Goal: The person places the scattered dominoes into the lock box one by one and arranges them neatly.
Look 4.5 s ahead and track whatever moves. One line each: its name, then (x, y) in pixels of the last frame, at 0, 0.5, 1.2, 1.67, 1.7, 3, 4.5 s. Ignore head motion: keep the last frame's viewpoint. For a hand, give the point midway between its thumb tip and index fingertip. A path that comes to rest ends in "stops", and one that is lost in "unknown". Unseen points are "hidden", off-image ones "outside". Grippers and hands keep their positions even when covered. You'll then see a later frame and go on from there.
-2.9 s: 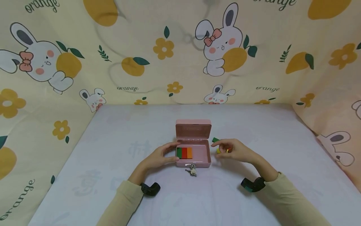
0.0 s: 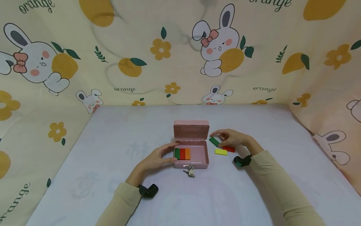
green domino: (214, 142) (214, 141) (215, 140) (216, 139) (216, 139) (213, 143) (207, 147)
right hand: (217, 141) (218, 141) (219, 139) (220, 139) (220, 139) (217, 143) (210, 148)

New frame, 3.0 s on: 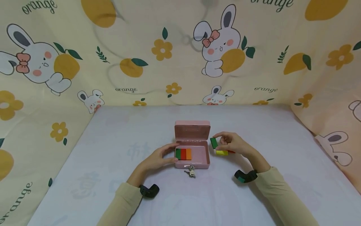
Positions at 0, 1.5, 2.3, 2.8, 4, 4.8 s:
green domino: (214, 143) (208, 147) (205, 148) (202, 150) (194, 153) (193, 153)
right hand: (218, 144) (211, 148) (208, 149) (205, 151) (197, 154) (197, 154)

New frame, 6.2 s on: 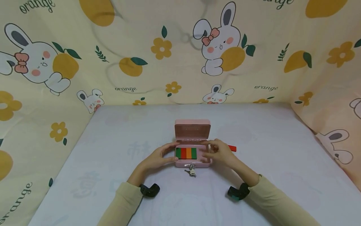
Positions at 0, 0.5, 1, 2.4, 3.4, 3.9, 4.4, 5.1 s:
right hand: (205, 149) (214, 154) (222, 156) (234, 147) (233, 146) (233, 145) stops

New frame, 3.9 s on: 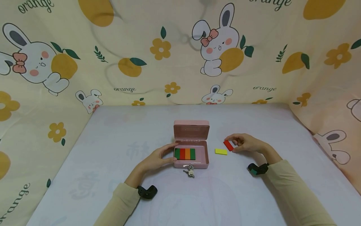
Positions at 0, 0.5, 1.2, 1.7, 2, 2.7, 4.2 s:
red domino: (228, 146) (229, 145) (230, 143) (227, 144) (226, 144) (221, 145) (209, 149)
right hand: (232, 146) (232, 145) (233, 144) (230, 144) (229, 144) (224, 146) (212, 150)

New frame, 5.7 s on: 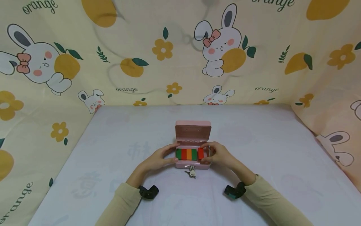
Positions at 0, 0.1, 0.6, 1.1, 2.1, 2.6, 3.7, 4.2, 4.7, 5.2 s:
right hand: (203, 154) (203, 155) (202, 155) (202, 155) (204, 152) (209, 149) (219, 152) (223, 153) (225, 153) (226, 152)

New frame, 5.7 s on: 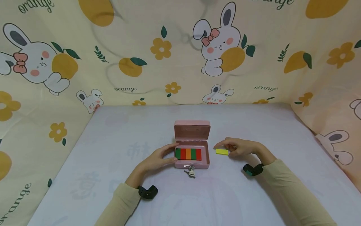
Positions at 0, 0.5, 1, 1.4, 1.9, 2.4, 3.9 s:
yellow domino: (222, 151) (222, 152) (221, 152) (221, 152) (221, 151) (221, 149) (214, 149)
right hand: (225, 152) (224, 152) (223, 151) (224, 151) (224, 151) (224, 150) (218, 150)

